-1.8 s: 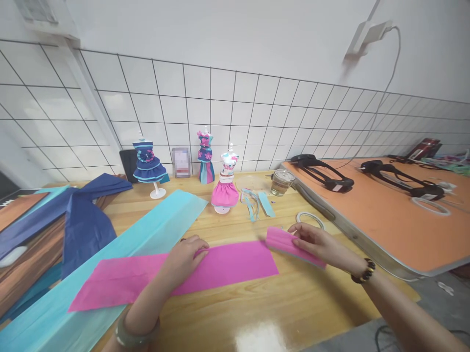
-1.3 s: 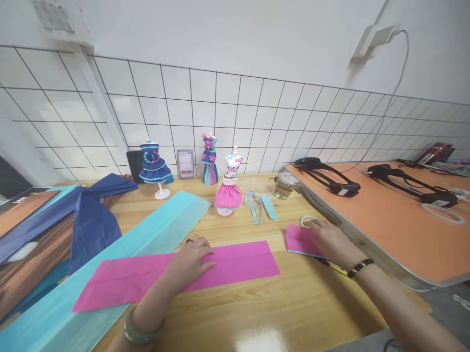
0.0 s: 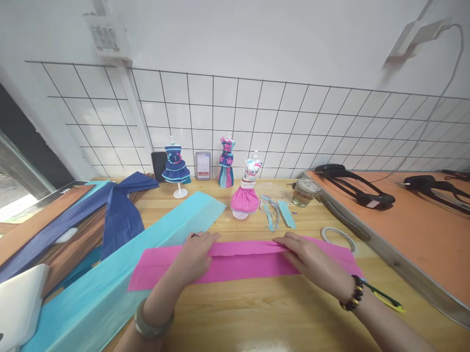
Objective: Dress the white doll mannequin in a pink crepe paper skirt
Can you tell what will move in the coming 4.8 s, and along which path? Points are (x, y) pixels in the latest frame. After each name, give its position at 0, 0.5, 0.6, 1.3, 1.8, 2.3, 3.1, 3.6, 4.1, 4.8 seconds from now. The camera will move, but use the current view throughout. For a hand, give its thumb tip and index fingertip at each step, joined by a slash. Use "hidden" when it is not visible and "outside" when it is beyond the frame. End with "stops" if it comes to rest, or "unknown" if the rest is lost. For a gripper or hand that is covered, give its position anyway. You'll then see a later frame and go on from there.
large pink crepe paper sheet: (229, 262) (223, 232) (223, 230) (223, 244) stops
narrow light blue paper strip: (269, 217) (269, 217) (269, 217) (269, 217) (269, 217) (269, 217) (269, 217) (271, 216) (267, 209) (289, 214)
left hand: (204, 253)/(219, 239) (187, 235)/(202, 223) (189, 239)/(204, 229) (197, 252)/(206, 255) (194, 254)/(201, 258) (197, 254)/(203, 256) (200, 253)/(201, 256) stops
right hand: (285, 249)/(272, 246) (289, 241)/(277, 231) (288, 243)/(277, 234) (297, 271)/(286, 266) (299, 271)/(291, 266) (268, 237)/(269, 242) (270, 239)/(267, 240) (289, 220)/(279, 215) (267, 220)/(266, 212) (297, 220)/(286, 211)

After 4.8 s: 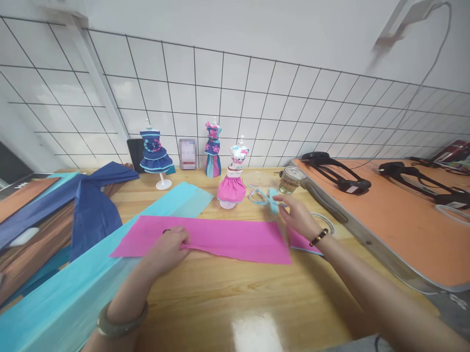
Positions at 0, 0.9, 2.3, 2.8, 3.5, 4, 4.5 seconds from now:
narrow light blue paper strip: (275, 202) (272, 204) (272, 204) (270, 207) (303, 212) stops
left hand: (185, 247)/(185, 249) (183, 247)/(185, 249) (185, 246)/(186, 249) (184, 247)/(186, 248) (185, 246)/(185, 249) (182, 248)/(187, 249) (180, 241)/(188, 240)
right hand: (282, 208)/(273, 199) (302, 215)/(304, 188) unknown

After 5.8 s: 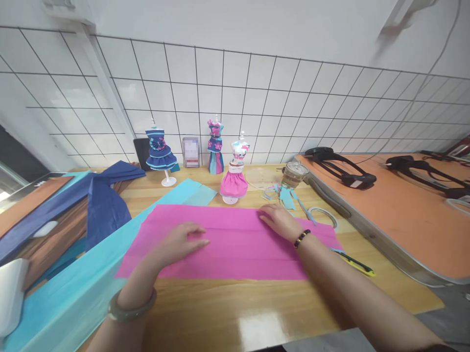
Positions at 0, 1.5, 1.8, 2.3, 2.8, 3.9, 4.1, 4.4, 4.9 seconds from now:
large pink crepe paper sheet: (214, 242) (225, 233) stops
small folded pink paper piece: (322, 235) (322, 235) (322, 235) (319, 227) (307, 219) (323, 234) stops
left hand: (208, 241)/(205, 236) (213, 251)/(211, 222) unknown
right hand: (262, 217)/(259, 215) (298, 270)/(288, 250) (349, 260)/(340, 254) (327, 243)/(322, 241) (314, 220)/(311, 227) (263, 270)/(258, 245) stops

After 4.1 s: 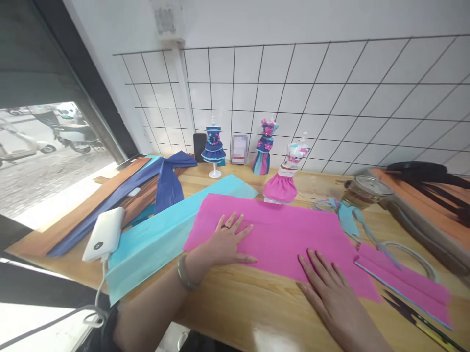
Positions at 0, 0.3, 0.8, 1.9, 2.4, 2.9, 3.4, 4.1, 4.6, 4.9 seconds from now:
black thread snips: (400, 309) (400, 309) (400, 309) (387, 301) (243, 262) (236, 260) (232, 260) (231, 259) stops
left hand: (253, 263)/(251, 226) (209, 263)/(212, 232) (186, 268)/(183, 241) (196, 274)/(202, 261) (202, 268)/(211, 270) (204, 263)/(208, 271) (206, 265)/(209, 276) (207, 262)/(213, 266) stops
right hand: (301, 290)/(299, 260) (301, 290)/(299, 260) (300, 290)/(299, 259) (397, 324)/(388, 303) (249, 271)/(242, 255) (244, 266)/(238, 253) (241, 266)/(234, 252) (239, 267)/(233, 252) (239, 267)/(231, 254) (239, 264)/(230, 253)

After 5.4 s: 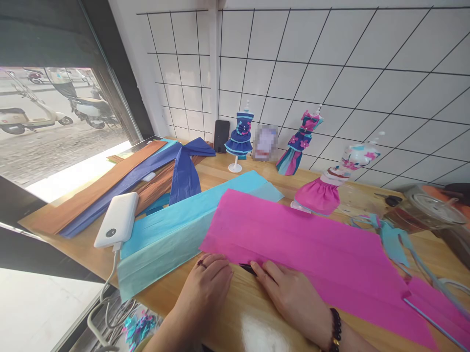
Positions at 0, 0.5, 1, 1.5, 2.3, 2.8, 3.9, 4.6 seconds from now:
black thread snips: (250, 269) (246, 266) (249, 267) (248, 266) (245, 268) (243, 266) (237, 264) (238, 264)
left hand: (228, 272)/(236, 273) (228, 273)/(236, 275) (228, 272)/(236, 274) (229, 271)/(236, 275) (227, 271)/(235, 273) (211, 256)/(221, 250) (203, 259)/(216, 245) (203, 261)/(216, 246)
right hand: (269, 279)/(253, 265) (265, 275)/(250, 261) (259, 279)/(253, 260) (258, 277)/(251, 260) (256, 278)/(248, 264) (253, 276)/(247, 261) (248, 272)/(240, 258) (248, 274)/(242, 258)

